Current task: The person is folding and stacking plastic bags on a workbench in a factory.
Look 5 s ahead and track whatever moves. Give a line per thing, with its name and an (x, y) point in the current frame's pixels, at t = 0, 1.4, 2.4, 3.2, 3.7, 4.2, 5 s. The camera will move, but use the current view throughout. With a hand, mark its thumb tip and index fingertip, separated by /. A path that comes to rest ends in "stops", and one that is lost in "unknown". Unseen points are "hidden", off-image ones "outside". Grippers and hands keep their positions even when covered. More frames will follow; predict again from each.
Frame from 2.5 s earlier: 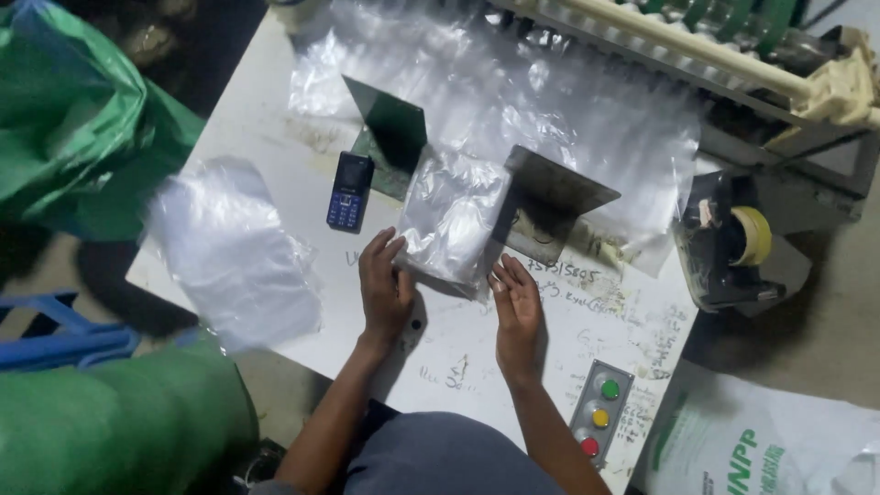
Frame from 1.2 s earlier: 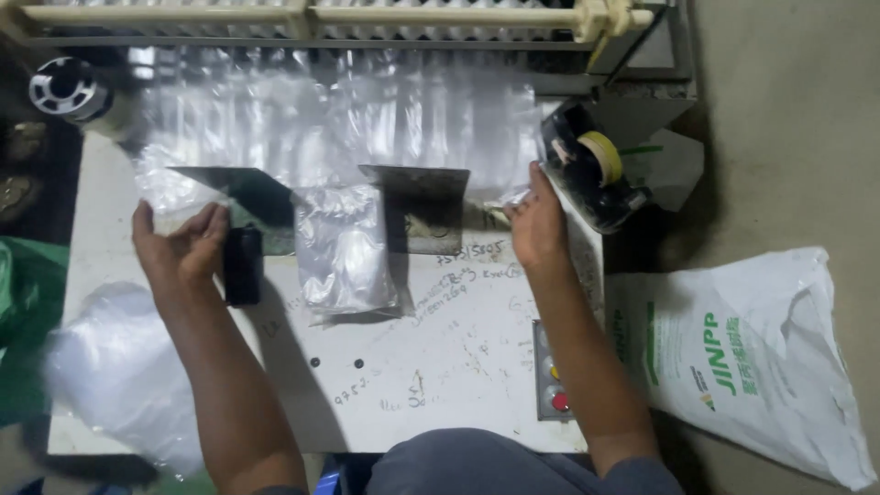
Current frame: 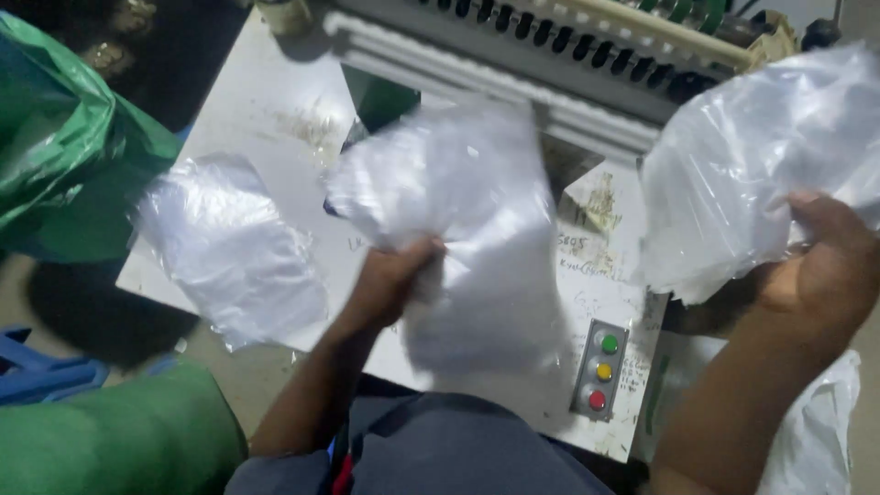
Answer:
stack of clear plastic bags: (749, 165) (505, 371) (539, 288) (474, 322) (480, 347) (467, 303) (498, 322)
stack of clear plastic bags: (454, 227) (460, 238) (460, 238) (460, 238) (460, 238) (460, 238) (465, 244)
single clear plastic bag: hidden hidden (242, 250) (332, 302) (408, 279) (463, 302) (498, 322)
left hand: (437, 244)/(434, 254) (479, 335)/(450, 302) (303, 310)/(274, 301) (446, 314)/(433, 307) (469, 308)/(463, 311) (564, 398)/(554, 387) (447, 274)/(397, 247)
right hand: (792, 199)/(806, 196) (490, 373)/(532, 381) (521, 318)/(529, 297) (464, 345)/(476, 326) (484, 352)/(471, 322) (532, 383)/(521, 348) (526, 286)/(550, 263)

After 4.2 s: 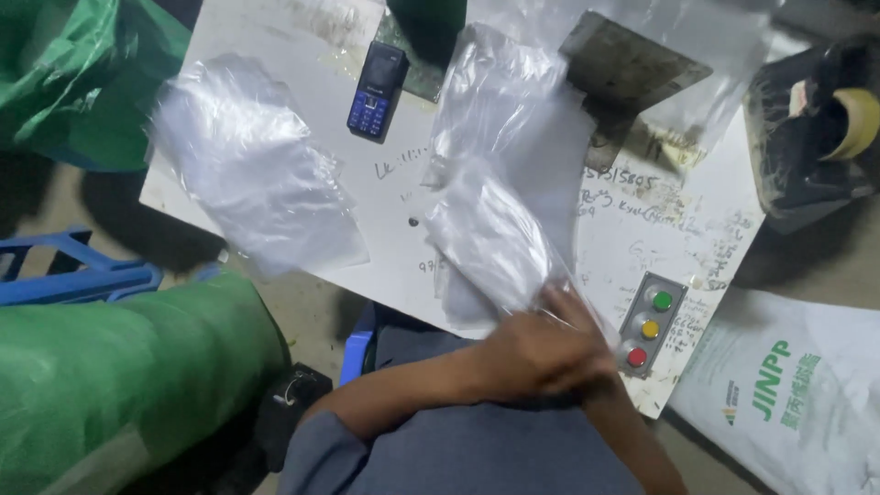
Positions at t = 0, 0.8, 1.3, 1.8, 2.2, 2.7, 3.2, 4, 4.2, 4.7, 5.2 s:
stack of clear plastic bags: (502, 247) (535, 270) (535, 270) (535, 270) (535, 270) (535, 272) (534, 274) hidden hidden hidden hidden
stack of clear plastic bags: (536, 165) (508, 185) (618, 310) (520, 336) (518, 316) (508, 243) (664, 218) (537, 249) (528, 251) (517, 299) (548, 268)
single clear plastic bag: (498, 245) (535, 270) (535, 270) (535, 270) (535, 270) (535, 272) (534, 274) hidden hidden hidden hidden
left hand: (604, 373)/(593, 356) (482, 219)/(426, 182) (504, 356)/(503, 325) (470, 349)/(426, 379) (478, 326)/(456, 291) (483, 261)/(469, 229) (500, 292)/(494, 293) (510, 255)/(509, 212) (513, 254)/(513, 208) (438, 275)/(443, 266) (331, 224)/(295, 206)
right hand: (565, 338)/(557, 297) (573, 235)/(606, 209) (602, 269)/(613, 247) (572, 348)/(555, 292) (541, 348)/(499, 332) (517, 303)/(543, 264) (635, 240)/(678, 229) (531, 243)/(533, 212) (526, 239)/(561, 248) (550, 366)/(549, 292) (555, 266)/(563, 269)

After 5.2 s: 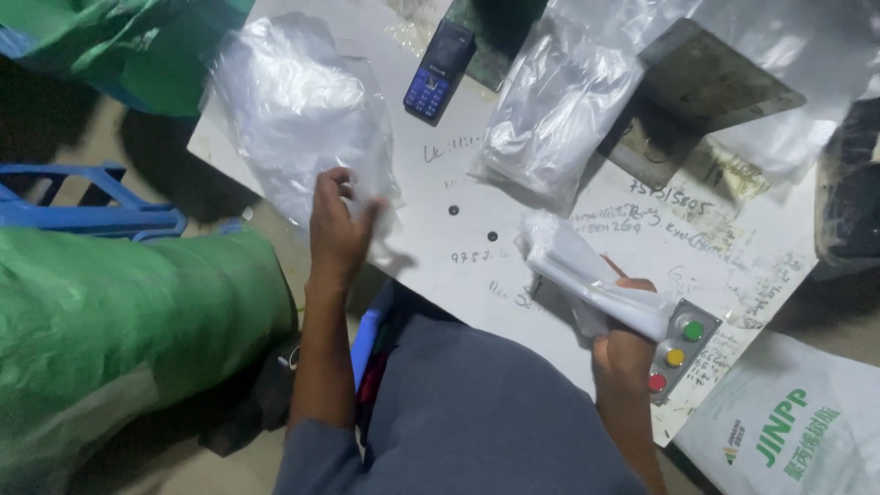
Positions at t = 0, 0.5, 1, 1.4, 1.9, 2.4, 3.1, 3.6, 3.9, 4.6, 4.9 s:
stack of clear plastic bags: (594, 279) (581, 281) (571, 300) (601, 308) (558, 235) (596, 278) (565, 322) (565, 314) (563, 315) (645, 271) (619, 270)
single clear plastic bag: (316, 131) (332, 151) (490, 227) (495, 235) (558, 235) (596, 278) (565, 322) (565, 314) (563, 315) (645, 271) (619, 270)
left hand: (383, 200)/(347, 176) (364, 192)/(366, 212) (514, 247)/(518, 251) (569, 268)/(567, 258) (633, 332)/(620, 327) (591, 290)/(606, 257) (583, 286)/(581, 267) (585, 282)/(590, 264) (584, 274)/(586, 252) (623, 327)/(616, 328) (608, 320)/(604, 324)
right hand: (601, 278)/(609, 282) (579, 285)/(599, 290) (565, 363)/(595, 314) (579, 319)/(586, 287) (602, 298)/(584, 305) (613, 283)/(637, 270) (586, 307)/(644, 253) (584, 295)/(624, 257) (598, 295)/(611, 283) outside outside

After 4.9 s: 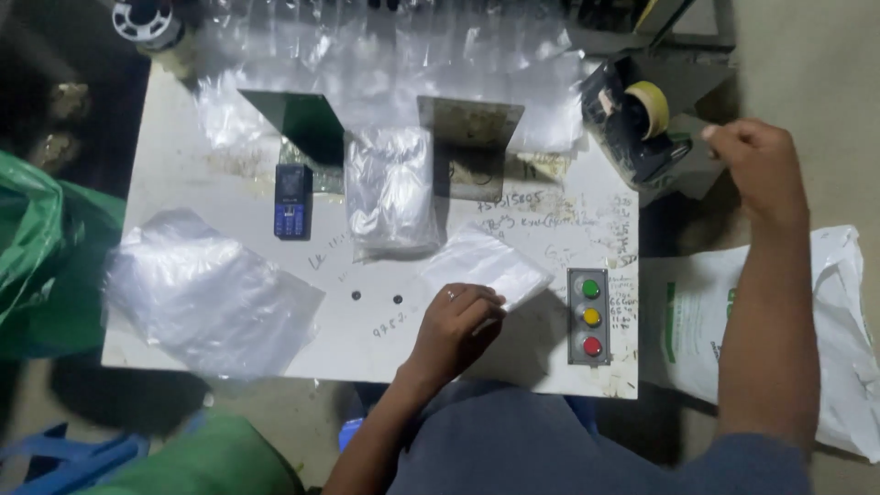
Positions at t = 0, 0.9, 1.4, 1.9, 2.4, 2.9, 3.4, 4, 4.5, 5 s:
stack of clear plastic bags: (484, 272) (517, 284) (475, 267) (391, 183) (387, 182) (356, 182) (365, 184) stops
single clear plastic bag: (484, 272) (517, 284) (475, 267) (391, 183) (387, 182) (356, 182) (365, 184) stops
left hand: (502, 313)/(496, 319) (533, 296)/(525, 292) (376, 235)/(373, 232) (387, 192)/(356, 175) (395, 190)/(355, 189) (362, 182)/(334, 191) (349, 194)/(314, 189) (354, 191)/(321, 182) (343, 189)/(317, 183) (343, 188)/(320, 183)
right hand: (707, 131)/(716, 157) (540, 276)/(566, 277) (476, 258)/(492, 268) (411, 197)/(437, 205) (458, 245)/(457, 250) (461, 248)/(461, 250) (454, 244)/(453, 249) stops

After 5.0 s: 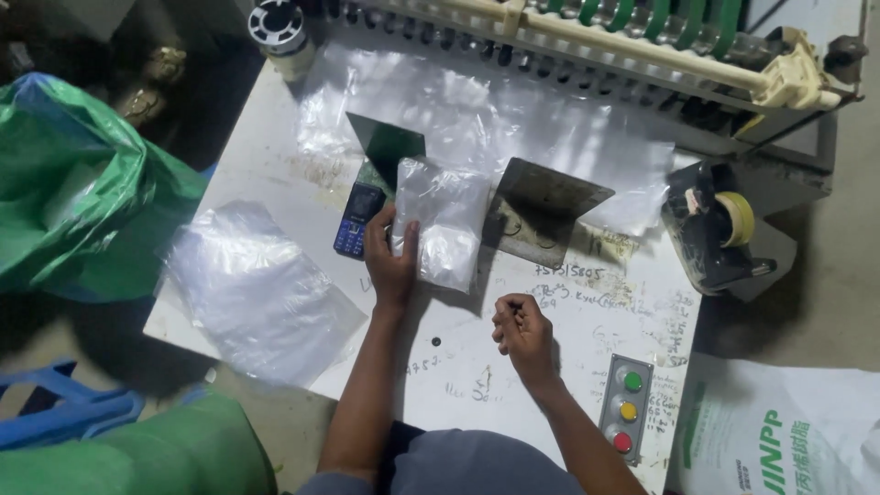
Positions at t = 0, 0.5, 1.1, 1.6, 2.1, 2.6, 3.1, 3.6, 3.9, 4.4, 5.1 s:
stack of clear plastic bags: (440, 223) (440, 223) (443, 226) (443, 225) (446, 224) (458, 228) (474, 233) (484, 231) (480, 236) (440, 217) (440, 217)
single clear plastic bag: (440, 223) (440, 223) (443, 226) (443, 225) (446, 224) (458, 228) (474, 233) (484, 231) (480, 236) (440, 217) (440, 217)
stack of clear plastic bags: (584, 144) (584, 144) (584, 144) (584, 144) (584, 144) (584, 144) (584, 144) (584, 144) (584, 144) (584, 144) (624, 147)
left hand: (415, 223)/(393, 212) (412, 224)/(393, 213) (409, 226)/(390, 213) (408, 226)/(390, 214) (407, 223)/(393, 217) (414, 224)/(403, 221) (433, 228)/(417, 227) (432, 231)/(426, 229) (434, 228)/(420, 228) (276, 156)/(294, 159) (339, 92)/(339, 105)
right hand: (502, 304)/(499, 307) (503, 304)/(498, 308) (503, 306)/(500, 307) (502, 309)/(500, 307) (500, 314)/(499, 307) (519, 320)/(516, 313) (528, 325)/(522, 316) (533, 325)/(527, 315) (531, 320)/(525, 310) (649, 247)/(647, 240) (649, 179)/(666, 176)

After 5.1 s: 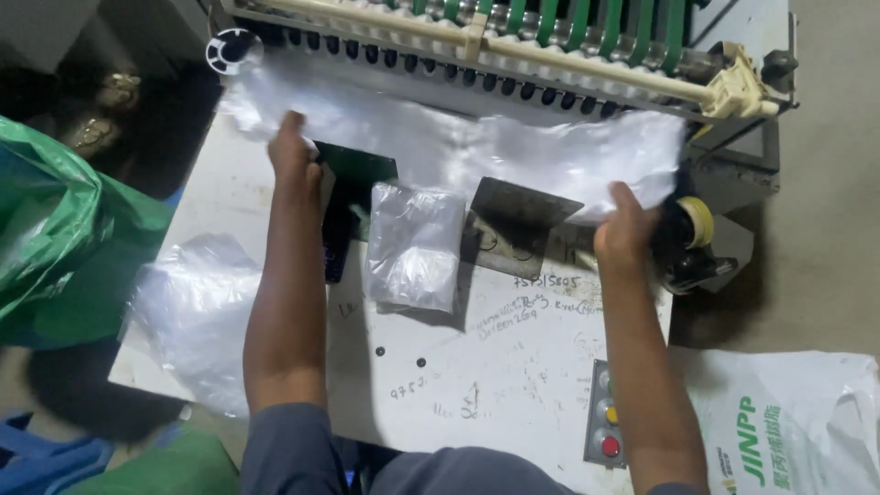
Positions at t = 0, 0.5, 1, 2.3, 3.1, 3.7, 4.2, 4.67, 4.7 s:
stack of clear plastic bags: (584, 158) (733, 263) (532, 462) (491, 361) (544, 379) (528, 388) (514, 382) (493, 439) (491, 434)
stack of clear plastic bags: (344, 117) (437, 310) (438, 364) stops
single clear plastic bag: hidden hidden hidden hidden (236, 322) (269, 336) (415, 387) (440, 369) (443, 366)
left hand: (303, 119)/(303, 131) (393, 351)/(412, 329) (459, 405)/(397, 349) (488, 386)/(481, 376) (286, 342)/(286, 364) (315, 344)/(319, 349) (422, 349)/(433, 360) (487, 412)/(488, 402) (483, 403)/(482, 394)
right hand: (610, 187)/(626, 183) (739, 280)/(768, 251) outside (505, 425)/(500, 388) (539, 394)/(544, 369) (514, 407)/(521, 377) (503, 387)/(512, 371) (506, 410)/(494, 386) (511, 418)/(494, 380)

